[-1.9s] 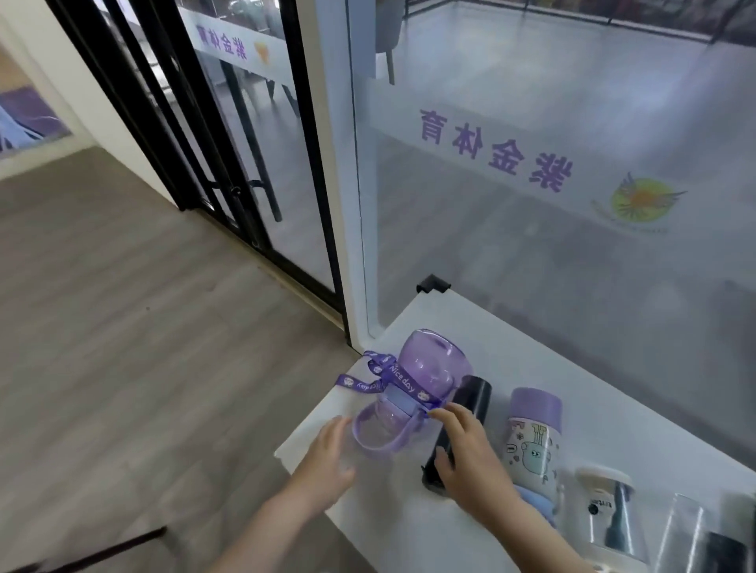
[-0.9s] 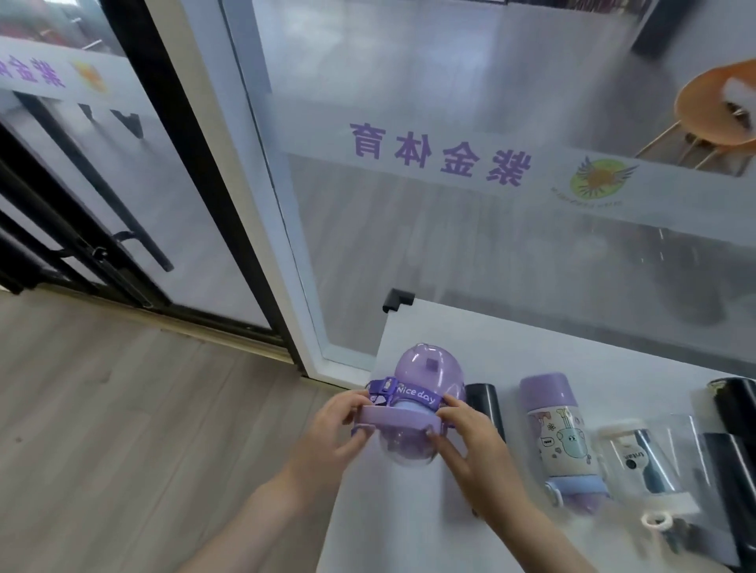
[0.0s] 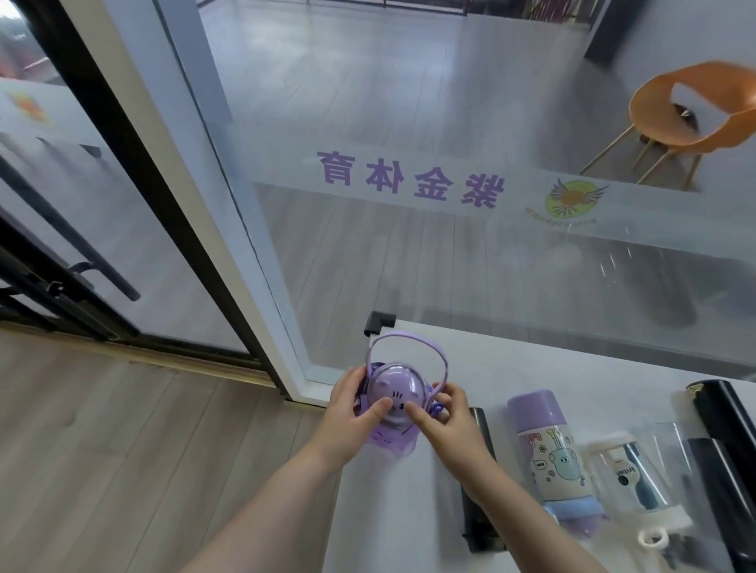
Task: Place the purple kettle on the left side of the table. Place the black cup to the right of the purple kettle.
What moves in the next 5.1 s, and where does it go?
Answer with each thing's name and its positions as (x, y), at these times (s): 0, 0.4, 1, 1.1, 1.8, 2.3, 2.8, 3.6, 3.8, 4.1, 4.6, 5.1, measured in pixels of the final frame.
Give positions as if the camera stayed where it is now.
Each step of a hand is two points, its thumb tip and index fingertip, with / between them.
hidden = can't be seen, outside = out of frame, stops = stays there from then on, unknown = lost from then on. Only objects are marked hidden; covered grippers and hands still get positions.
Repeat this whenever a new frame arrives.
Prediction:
purple kettle with strap: (396, 405) (409, 348) (413, 321) stops
black cup with flip lid: (480, 490) (480, 490) (480, 490) (480, 490) (480, 490) (483, 477) (502, 501) (510, 494) (512, 468) (514, 447) (516, 441) (502, 382)
left hand: (395, 399)/(378, 366) (404, 337)/(399, 312) (415, 305)/(403, 289) (413, 305)/(393, 291) (418, 415)/(415, 388) (480, 528)/(471, 478) (515, 550)/(498, 502) (516, 461)/(510, 477) (489, 457)/(512, 456) (495, 487)/(518, 441) (491, 503)/(502, 450) (423, 496)/(392, 431)
right hand: (406, 408)/(426, 388) (418, 342)/(438, 332) (425, 309)/(442, 302) (426, 308)/(448, 300) (487, 456)/(498, 429) (491, 528)/(505, 502) (520, 545)/(520, 520) (517, 537)/(522, 466) (524, 510)/(535, 445) (525, 481)/(539, 421) (519, 475)/(537, 408) (505, 400)/(517, 354)

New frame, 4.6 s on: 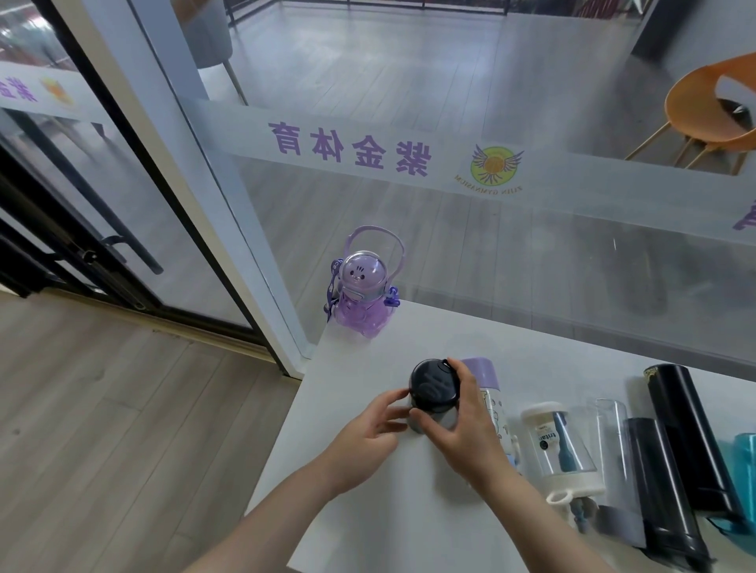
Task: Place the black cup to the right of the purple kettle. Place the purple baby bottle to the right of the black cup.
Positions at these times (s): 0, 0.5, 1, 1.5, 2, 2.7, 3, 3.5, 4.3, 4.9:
black cup with flip lid: (431, 392) (432, 342) (428, 297) stops
purple cartoon baby bottle: (491, 408) (491, 408) (491, 408) (491, 408) (491, 408) (481, 420) (485, 425) (477, 441) (468, 417) (471, 408)
left hand: (389, 438)/(409, 395) (350, 440)/(334, 383) (348, 453)/(332, 384) (347, 453)/(333, 384) (359, 436)/(342, 388) (476, 491)/(465, 442) (469, 486)/(462, 451) (459, 471)/(450, 471) (458, 422)/(441, 440) (375, 462)/(360, 399)
right hand: (412, 412)/(446, 359) (420, 352)/(437, 311) (418, 298)/(431, 264) (421, 298)/(451, 261) (498, 405)/(523, 375) (494, 479)/(510, 444) (492, 486)/(507, 460) (495, 487)/(508, 462) (451, 451)/(482, 390) (451, 420)/(491, 379)

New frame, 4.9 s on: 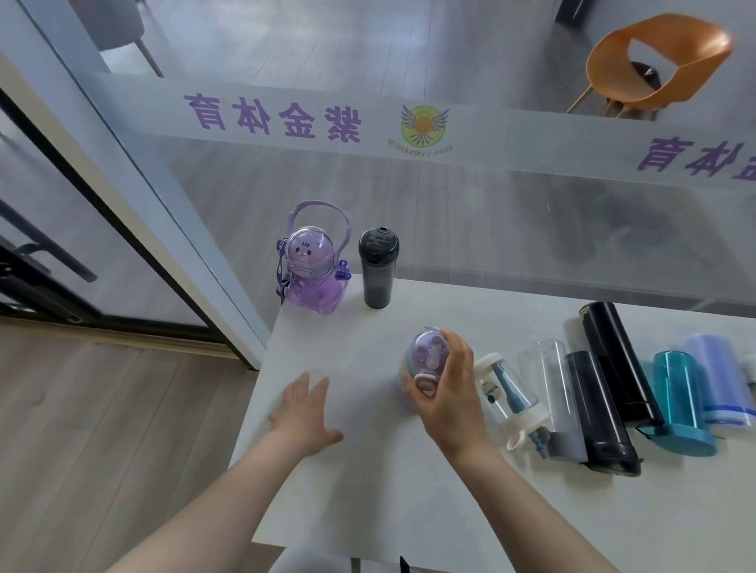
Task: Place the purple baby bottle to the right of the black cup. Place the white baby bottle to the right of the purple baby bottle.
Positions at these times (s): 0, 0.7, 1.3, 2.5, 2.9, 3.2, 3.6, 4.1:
purple cartoon baby bottle: (426, 364) (434, 286) (432, 270) stops
white baby bottle with straw: (510, 398) (510, 398) (510, 398) (504, 401) (508, 396) (481, 411) (483, 431) (519, 396)
left hand: (343, 431)/(322, 374) (343, 447)/(318, 377) (342, 446)/(318, 377) (377, 474)/(373, 412) (389, 456)/(389, 411) (437, 452)/(443, 401) (474, 465)/(482, 402) (538, 421)/(512, 369)
right hand: (408, 377)/(440, 332) (422, 286)/(454, 248) (421, 268)/(450, 230) (491, 451)/(525, 398) (489, 419)/(528, 407) (479, 425)/(504, 410) (504, 413)/(496, 437) (541, 418)/(559, 382)

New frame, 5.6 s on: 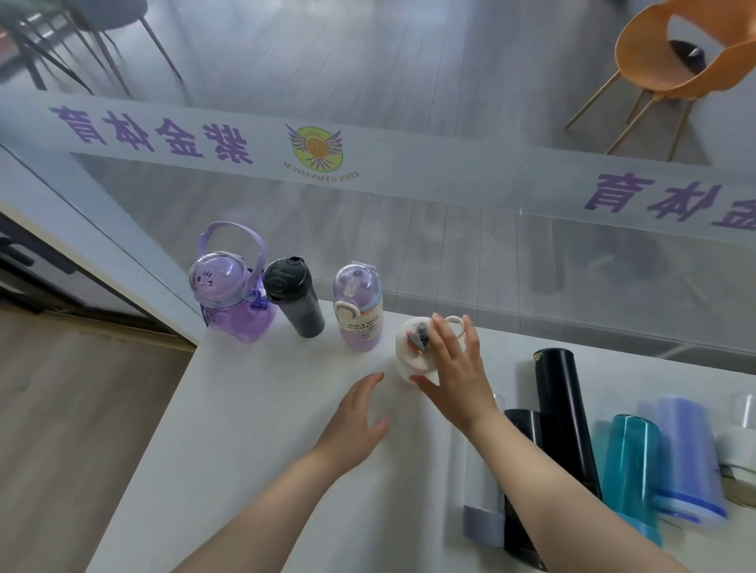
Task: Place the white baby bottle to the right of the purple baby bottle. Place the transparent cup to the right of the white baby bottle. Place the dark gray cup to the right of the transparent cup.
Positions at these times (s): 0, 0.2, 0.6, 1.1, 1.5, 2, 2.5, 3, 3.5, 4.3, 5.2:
white baby bottle with straw: (419, 347) (421, 330) (424, 322) (431, 325) stops
transparent cup with gray lid: (484, 479) (484, 479) (484, 479) (484, 479) (484, 479) (496, 473) (485, 478) (517, 447) (517, 356) (507, 325) (504, 327)
tall black thermos: (566, 419) (566, 419) (566, 419) (566, 419) (566, 419) (566, 419) (566, 419) (566, 419) (566, 419) (566, 419) (606, 474)
left hand: (385, 416)/(380, 374) (362, 433)/(352, 385) (360, 450)/(350, 393) (362, 453)/(353, 398) (395, 478)/(388, 425) (444, 537)/(420, 461) (450, 558)/(423, 461) (449, 557)/(424, 460) (450, 557)/(422, 460) (449, 556)/(422, 460) (550, 536)/(513, 476)
right hand: (414, 379)/(424, 324) (413, 359)/(426, 304) (415, 348)/(432, 295) (423, 352)/(443, 298) (459, 369)/(476, 320) (515, 494)/(471, 459) (498, 541)/(470, 477) (506, 470)/(520, 409) (505, 367)/(520, 346) (499, 357)/(530, 317) (599, 502)/(602, 453)

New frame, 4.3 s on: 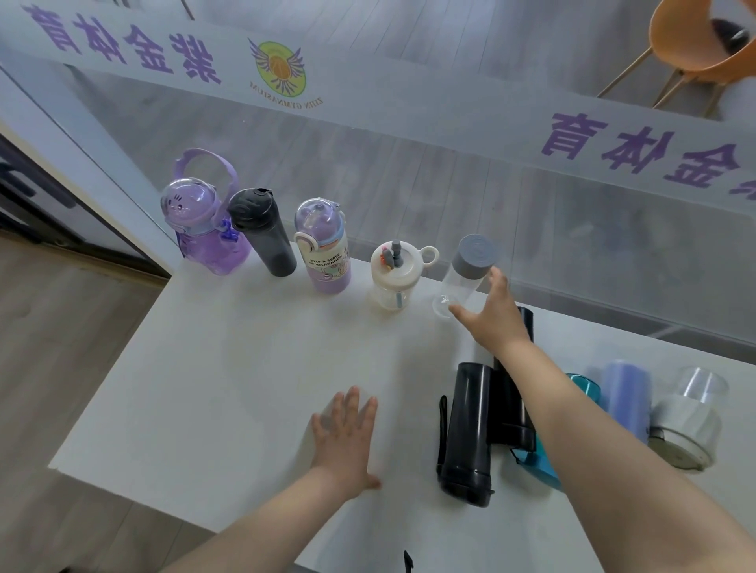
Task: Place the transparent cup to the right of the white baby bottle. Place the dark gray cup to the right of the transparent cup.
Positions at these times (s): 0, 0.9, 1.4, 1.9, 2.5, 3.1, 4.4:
dark gray cup with strap: (469, 432) (469, 432) (470, 515) (463, 517) (481, 450) (482, 462) (527, 300)
tall black thermos: (514, 378) (536, 420) (561, 481) (560, 475) stops
left hand: (382, 479)/(369, 394) (470, 464)/(449, 414) (510, 529)/(489, 463) (516, 514)/(490, 482) (403, 459)/(408, 428) (391, 475)/(385, 422) (389, 475)/(379, 399)
right hand: (450, 304)/(489, 270) (525, 443)/(536, 401) (544, 500)/(557, 454) (502, 542)/(498, 473) (477, 497)/(490, 464) (476, 505)/(496, 446) (506, 316)/(538, 297)

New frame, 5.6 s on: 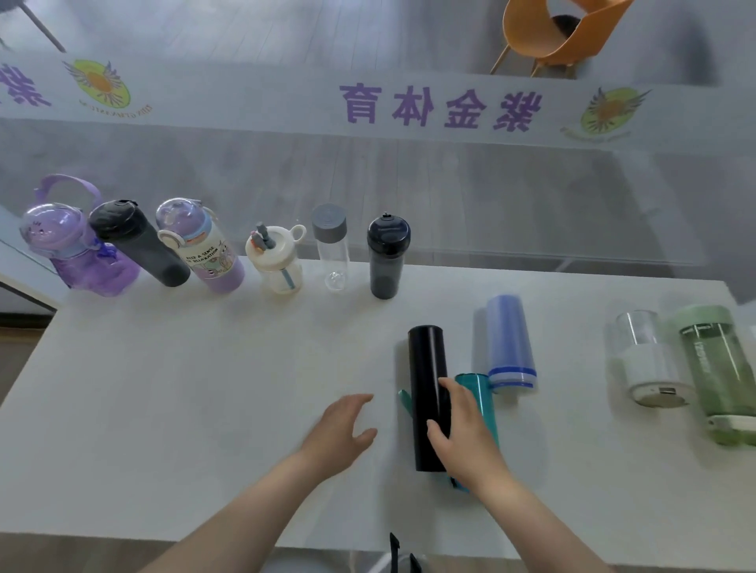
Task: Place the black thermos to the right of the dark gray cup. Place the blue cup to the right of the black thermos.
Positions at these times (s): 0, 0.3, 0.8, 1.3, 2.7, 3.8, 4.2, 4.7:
tall black thermos: (430, 398) (427, 397) (417, 395) (418, 385) (446, 302) (448, 251) stops
left hand: (375, 427)/(369, 392) (425, 445)/(410, 408) (417, 440)/(403, 394) (397, 361)/(413, 369) (340, 415)/(335, 373) (343, 436)/(331, 376) (334, 425)/(336, 380) (399, 423)/(403, 386)
right hand: (431, 418)/(441, 377) (429, 436)/(444, 392) (442, 444)/(425, 400) (409, 415)/(425, 358) (429, 308)/(454, 278) (435, 253)/(461, 231) (469, 308)/(492, 280) (497, 375)/(540, 356)

